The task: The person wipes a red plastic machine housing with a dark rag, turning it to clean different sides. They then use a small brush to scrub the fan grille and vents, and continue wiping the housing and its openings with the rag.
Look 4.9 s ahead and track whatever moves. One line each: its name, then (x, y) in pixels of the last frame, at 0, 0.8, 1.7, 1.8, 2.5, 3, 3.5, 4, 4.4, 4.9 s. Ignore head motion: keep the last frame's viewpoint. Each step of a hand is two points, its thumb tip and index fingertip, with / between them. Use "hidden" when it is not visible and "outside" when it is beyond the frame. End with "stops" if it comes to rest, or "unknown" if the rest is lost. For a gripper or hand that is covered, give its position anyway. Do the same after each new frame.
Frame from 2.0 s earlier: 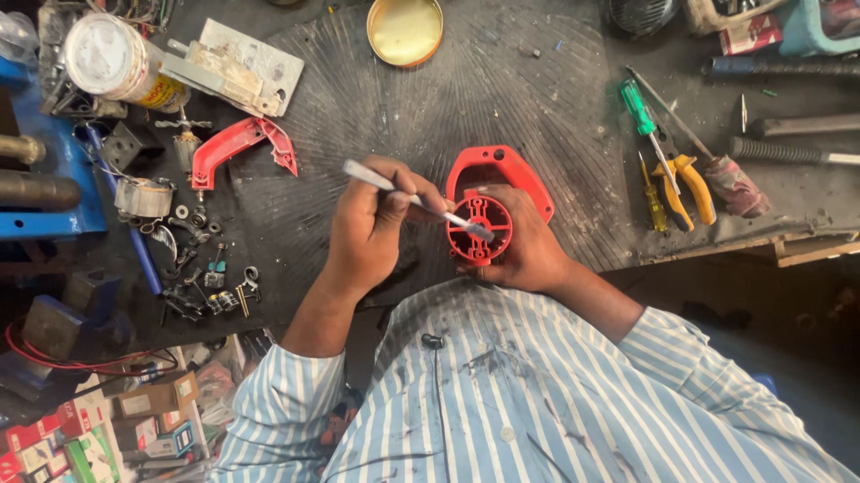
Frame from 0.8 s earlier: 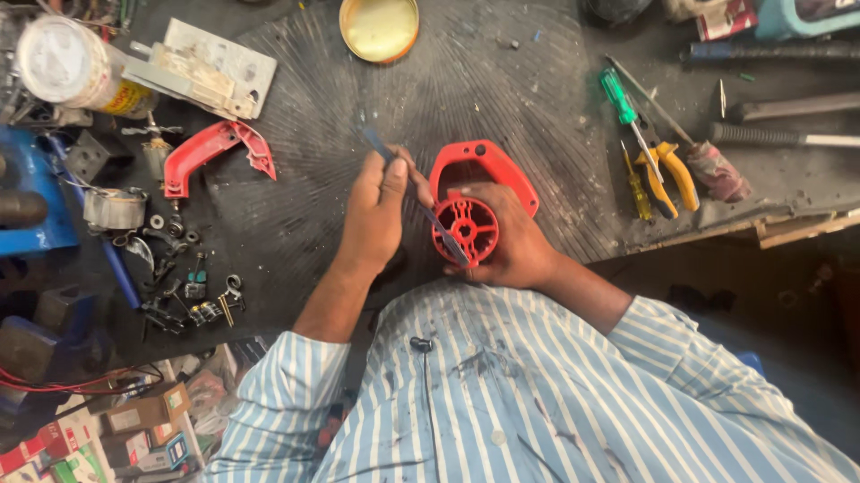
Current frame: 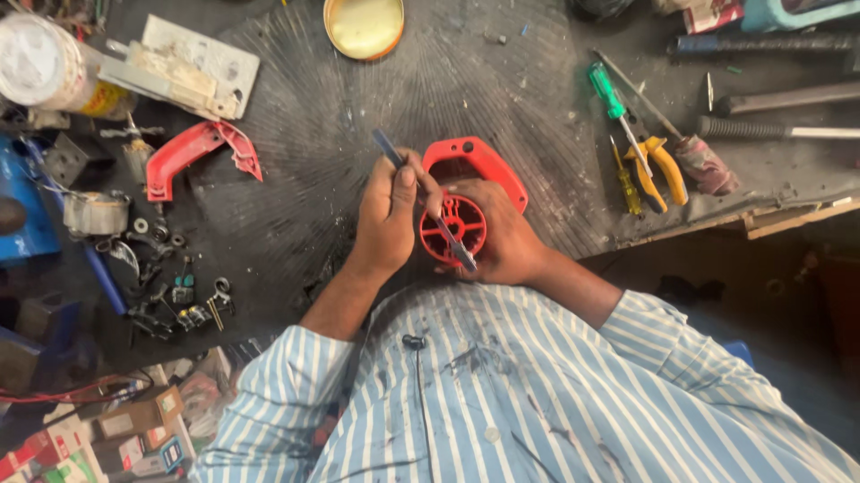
blue toothbrush: (425, 201) (403, 180) (385, 142) (408, 146) (357, 144) (415, 221) (421, 229) (405, 176) (447, 168) (446, 180)
left hand: (397, 160)/(413, 161) (371, 140)/(390, 143) (358, 101)/(379, 106) (376, 101)/(395, 105) (320, 107)/(343, 110) (435, 198)/(432, 202) (426, 205)/(426, 205) (425, 178)/(422, 186) (466, 187)/(456, 194) (465, 178)/(463, 191)

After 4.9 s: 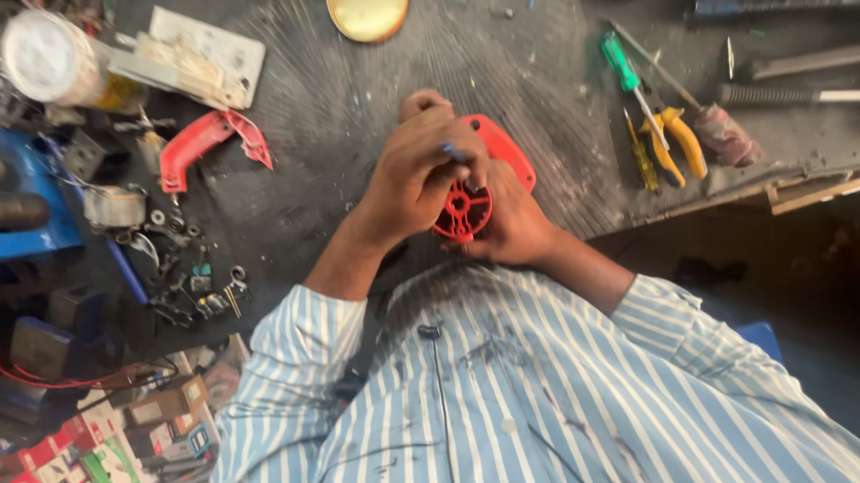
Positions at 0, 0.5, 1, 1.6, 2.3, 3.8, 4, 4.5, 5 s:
red plastic machine housing: (474, 196) (475, 203) (470, 205) (459, 205) (439, 230) (427, 222) (420, 225) (417, 225) (441, 207)
blue toothbrush: (454, 157) (475, 162) (460, 153) (379, 161) (359, 330) (361, 332) (358, 337) (361, 328) (319, 315)
left hand: (473, 154)/(471, 167) (486, 167)/(487, 167) (477, 161)/(471, 160) (386, 161)/(387, 147) (376, 346)/(359, 333) (364, 347)/(364, 326) (361, 345)/(374, 324) (366, 326)/(368, 313) (306, 353)/(303, 343)
right hand: (452, 249)/(458, 162) (451, 248)/(452, 173) (449, 252)/(457, 172) (431, 253)/(453, 168) (399, 265)/(443, 239) (397, 240)/(422, 212) (396, 242)/(416, 217) (392, 248)/(410, 223) (395, 240)/(438, 186)

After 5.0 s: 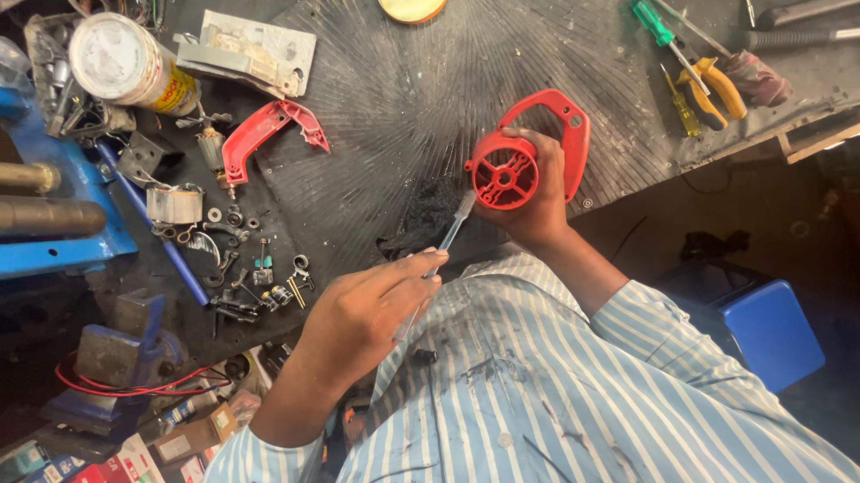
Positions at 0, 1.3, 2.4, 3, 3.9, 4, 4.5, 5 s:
red plastic machine housing: (517, 160) (519, 135) stops
blue toothbrush: (438, 255) (564, 157) (567, 162) (531, 138) (443, 198) (401, 165) (435, 99) (435, 99)
dark rag: (418, 228) (418, 228) (418, 228) (418, 228) (418, 228) (418, 228) (357, 203) (480, 174)
left hand: (428, 295)/(427, 283) (548, 173)/(552, 157) (567, 158)/(563, 162) (539, 132)/(529, 142) (422, 232)/(395, 215) (409, 212)/(390, 207) (365, 191)/(346, 194) (488, 167)/(467, 152)
right hand: (468, 202)/(518, 137) (516, 203)/(514, 118) (512, 198)/(511, 118) (512, 190)/(511, 119) (558, 186)/(540, 102) (568, 150)/(547, 102) (611, 61)/(572, 75) (544, 190)/(508, 107)

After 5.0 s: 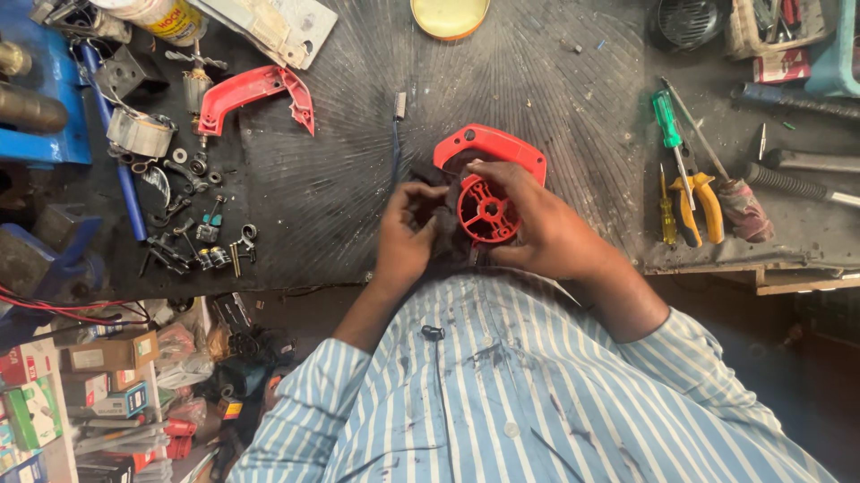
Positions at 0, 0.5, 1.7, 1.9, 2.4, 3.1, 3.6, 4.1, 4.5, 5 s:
red plastic machine housing: (490, 193) (492, 179) (465, 211) (466, 211) (496, 184) (500, 179) (498, 182) (489, 212) (486, 198) (482, 220)
dark rag: (443, 215) (443, 161) (382, 196) (377, 195) (450, 147) (457, 170) (467, 180) (459, 212) (422, 209) (231, 165)
left hand: (451, 211)/(437, 189) (489, 247)/(485, 176) (352, 170)/(357, 185) (400, 186)/(371, 167) (494, 241)/(465, 167) (498, 207)/(463, 139) (492, 216)/(459, 167) (481, 245)/(460, 202) (492, 239)/(471, 206) (237, 222)/(285, 239)
right hand: (492, 255)/(482, 164) (462, 249)/(509, 177) (516, 177)/(503, 189) (537, 200)/(519, 216) (534, 204)/(519, 221) (535, 200)/(524, 225) (524, 216)/(513, 228) (523, 273)/(517, 262) (479, 209)/(499, 234) (529, 182)/(514, 198)

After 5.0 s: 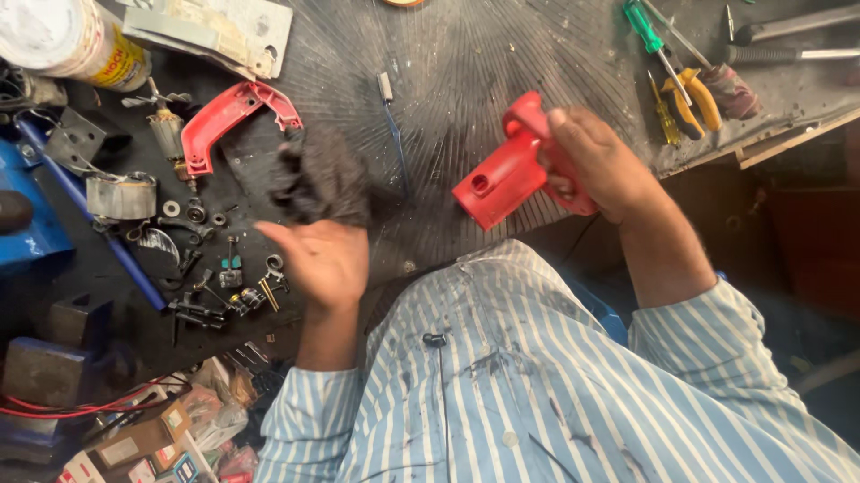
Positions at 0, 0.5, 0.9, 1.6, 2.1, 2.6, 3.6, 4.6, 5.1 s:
red plastic machine housing: (511, 172) (505, 146) (500, 137) (509, 141) (497, 128) (473, 140) (508, 168) (539, 180) (584, 189)
dark rag: (322, 177) (449, 178) (455, 149) (475, 155) (464, 152) (457, 146) (377, 189) (358, 176) (453, 185)
left hand: (286, 247)/(342, 248) (493, 229)/(486, 173) (542, 176)/(547, 133) (524, 210)/(538, 166) (525, 186)/(522, 138) (531, 177)/(523, 136) (325, 212)/(345, 181) (285, 205)/(329, 158) (464, 174)/(478, 164)
right hand: (558, 117)/(540, 139) (514, 132)/(532, 111) (509, 145)/(521, 125) (533, 131)/(540, 105) (510, 136)/(524, 121) (494, 140)/(506, 113) (530, 130)/(537, 129) (614, 167)/(601, 167) (702, 89)/(626, 128)

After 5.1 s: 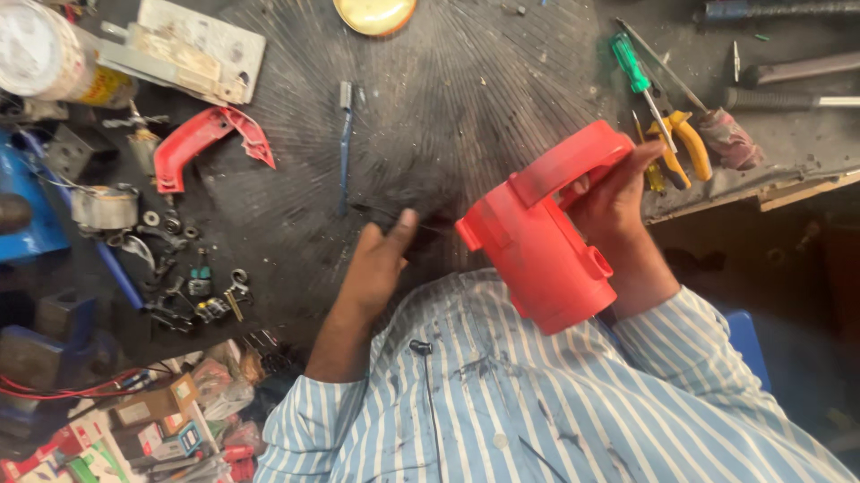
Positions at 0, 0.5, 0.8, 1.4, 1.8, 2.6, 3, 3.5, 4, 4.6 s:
red plastic machine housing: (540, 239) (528, 241) (519, 228) (513, 232) (497, 228) (496, 206) (481, 207) (490, 207) (483, 227) (494, 238)
dark rag: (400, 225) (433, 240) (426, 225) (432, 181) (429, 144) (467, 217) (448, 219) (465, 229) (291, 199) (492, 244)
left hand: (410, 216)/(430, 204) (470, 258)/(472, 249) (462, 239)/(464, 221) (456, 219)/(454, 198) (470, 184)/(451, 204) (409, 255)/(439, 201) (467, 242)/(456, 220) (494, 231)/(470, 217) (224, 259)/(223, 172) (460, 249)/(452, 244)
right hand: (668, 148)/(591, 178) (628, 141)/(557, 186) (589, 127)/(529, 132) (537, 150)/(552, 151) (518, 200)/(537, 179) (529, 246)/(510, 245) (499, 246)/(514, 135) (496, 199)/(499, 148) (496, 209)/(517, 172) (504, 193)/(483, 167)

